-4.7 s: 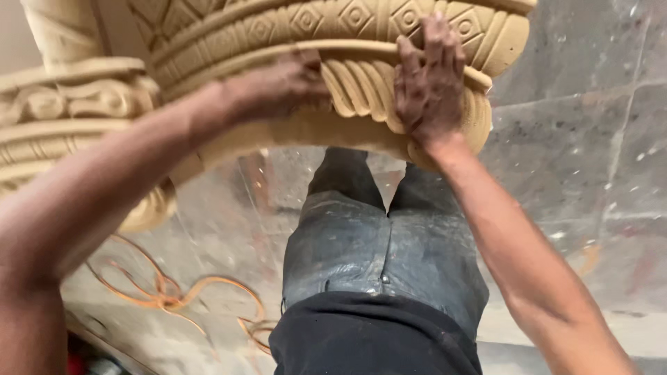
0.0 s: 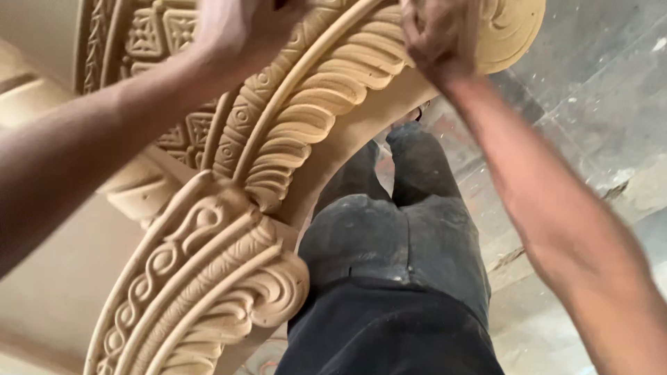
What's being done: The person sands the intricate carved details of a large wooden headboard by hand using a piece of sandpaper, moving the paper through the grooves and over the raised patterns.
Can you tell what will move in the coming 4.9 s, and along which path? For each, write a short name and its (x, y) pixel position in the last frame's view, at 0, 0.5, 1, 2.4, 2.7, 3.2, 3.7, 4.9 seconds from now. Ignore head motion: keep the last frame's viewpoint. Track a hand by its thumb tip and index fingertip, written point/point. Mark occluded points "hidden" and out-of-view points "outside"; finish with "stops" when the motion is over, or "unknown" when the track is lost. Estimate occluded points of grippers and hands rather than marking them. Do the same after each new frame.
folded maroon sandpaper: hidden (370, 95) (363, 88) (369, 78) (406, 69) (388, 81) (352, 87) (315, 79)
left hand: outside/(299, 28) (344, 57)/(355, 26) (312, 42)/(318, 25) (299, 44)/(307, 30) (295, 39)/(303, 27) (289, 25)/(298, 15) (293, 24)/(302, 13) (296, 19)/(308, 10)

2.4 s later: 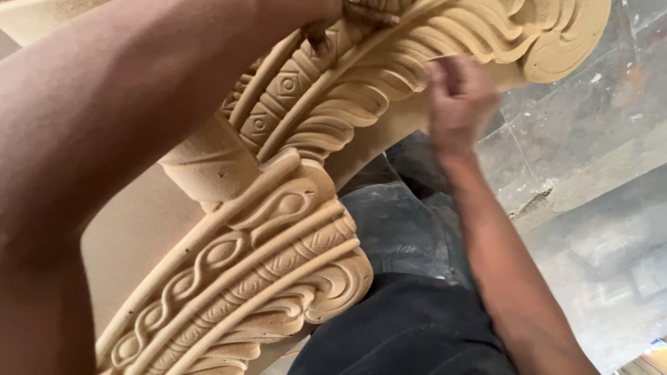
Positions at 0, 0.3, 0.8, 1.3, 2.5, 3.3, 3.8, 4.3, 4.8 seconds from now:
folded maroon sandpaper: (446, 73) (488, 71) (484, 81) (434, 81) (399, 65) (370, 67) (395, 57) (434, 69) (452, 80)
left hand: (389, 22)/(393, 8) (387, 16)/(389, 3) outside outside outside outside outside outside unknown
right hand: (433, 68)/(441, 68) (479, 93)/(513, 44) (479, 85)/(498, 75) (422, 76)/(425, 62) (398, 61)/(390, 48) (372, 80)/(370, 61) (397, 61)/(392, 52) (439, 63)/(429, 62) (454, 83)/(450, 71)

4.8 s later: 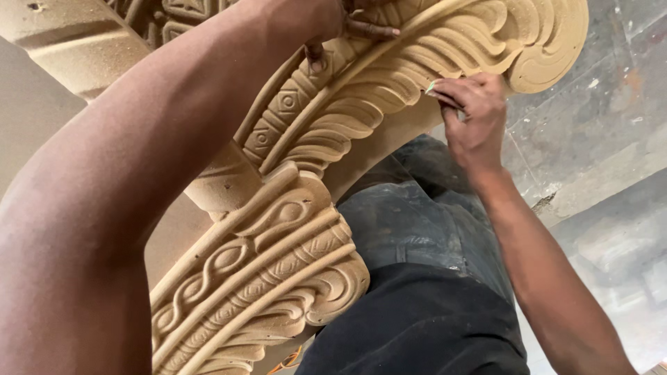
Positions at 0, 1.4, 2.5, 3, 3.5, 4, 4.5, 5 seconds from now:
folded maroon sandpaper: (438, 94) (410, 82) (397, 73) (433, 91) (445, 86) (424, 59) (444, 86) (447, 78)
right hand: (440, 96)/(436, 85) (419, 84)/(415, 75) (415, 91)/(403, 70) (432, 95)/(433, 87) (443, 88)/(439, 82) (436, 74)/(430, 62) (441, 87)/(445, 78) (448, 82)/(446, 75)

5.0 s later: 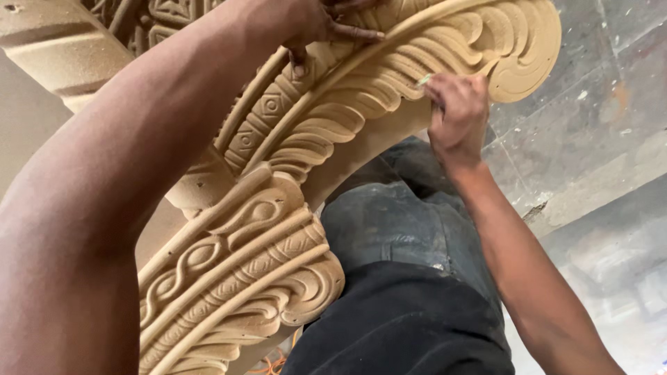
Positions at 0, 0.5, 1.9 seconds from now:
folded maroon sandpaper: (427, 85) (412, 61) (393, 74)
left hand: (360, 11)/(360, 2) (359, 4)/outside outside
right hand: (428, 89)/(426, 83) (410, 66)/(409, 64) (403, 80)/(399, 72)

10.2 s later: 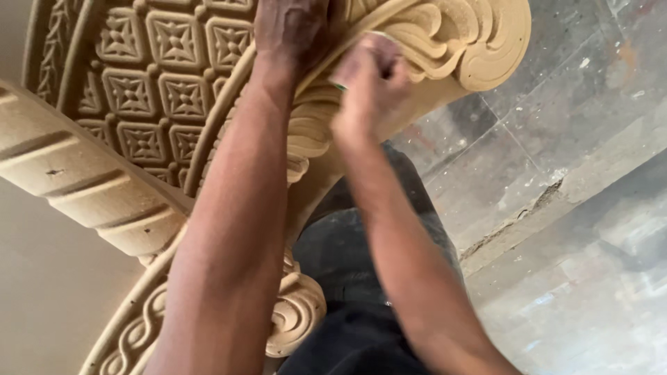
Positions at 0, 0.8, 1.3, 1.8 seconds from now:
folded maroon sandpaper: (370, 57) (412, 37) (364, 48) (400, 36)
right hand: (369, 46)/(377, 50) (413, 34)/(404, 30) (398, 43)/(383, 32) (422, 42)/(406, 28)

